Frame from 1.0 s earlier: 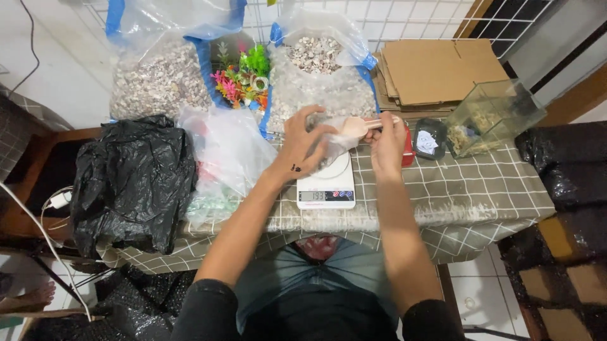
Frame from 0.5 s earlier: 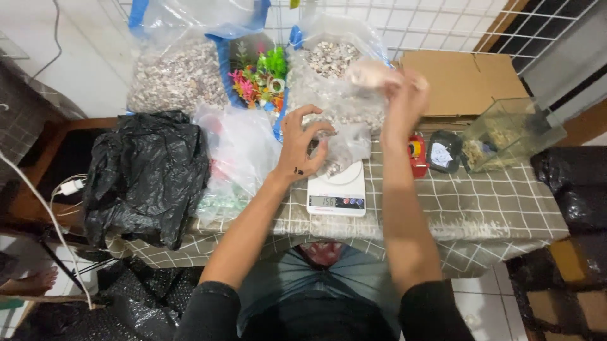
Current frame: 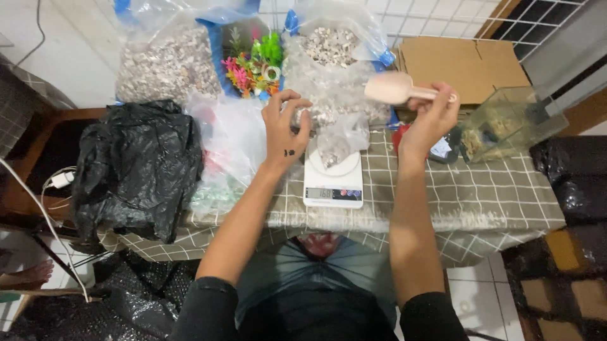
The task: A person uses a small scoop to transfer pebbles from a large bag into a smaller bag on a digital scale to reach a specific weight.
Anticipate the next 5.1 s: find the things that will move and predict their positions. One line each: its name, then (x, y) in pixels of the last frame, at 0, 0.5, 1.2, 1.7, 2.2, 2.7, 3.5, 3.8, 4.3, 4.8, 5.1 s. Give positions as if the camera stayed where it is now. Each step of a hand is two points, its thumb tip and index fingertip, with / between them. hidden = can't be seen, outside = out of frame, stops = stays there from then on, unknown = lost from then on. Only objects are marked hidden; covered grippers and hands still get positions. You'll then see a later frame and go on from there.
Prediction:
pale pink plastic scoop: (402, 90) (375, 120) (370, 121) (383, 121) (401, 120) (404, 91) (400, 72) (403, 121) (412, 122) (407, 124) (406, 125)
left hand: (304, 109)/(309, 107) (322, 141)/(333, 127) (344, 158)/(341, 119) (330, 133)/(331, 135) (303, 108)/(311, 112) (295, 103)/(305, 107) (301, 106)/(309, 108) (304, 108)/(314, 112) (305, 108)/(315, 111) (350, 143)/(360, 136) (358, 128)/(352, 130)
right hand: (450, 88)/(436, 85) (409, 97)/(392, 100) (397, 101)/(382, 106) (427, 104)/(412, 106) (453, 110)/(436, 110) (457, 83)/(442, 89) (443, 72)/(429, 74) (453, 111)/(437, 113) (462, 121)/(447, 121) (457, 122)/(442, 122) (457, 122)/(442, 123)

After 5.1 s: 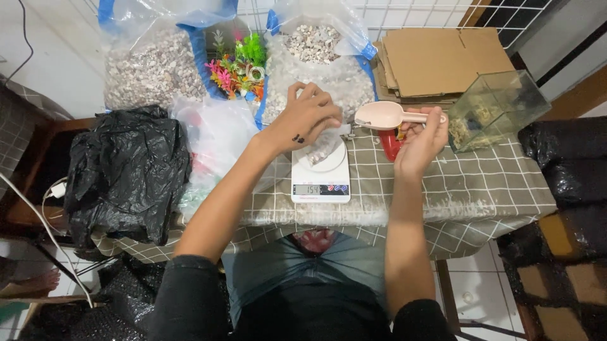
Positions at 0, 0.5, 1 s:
pale pink plastic scoop: (391, 116) (399, 114) (384, 99)
left hand: (341, 121)/(336, 123) (334, 118)/(331, 115) (296, 93)/(298, 95)
right hand: (440, 110)/(426, 111) (451, 112)/(436, 113) (433, 94)/(419, 99)

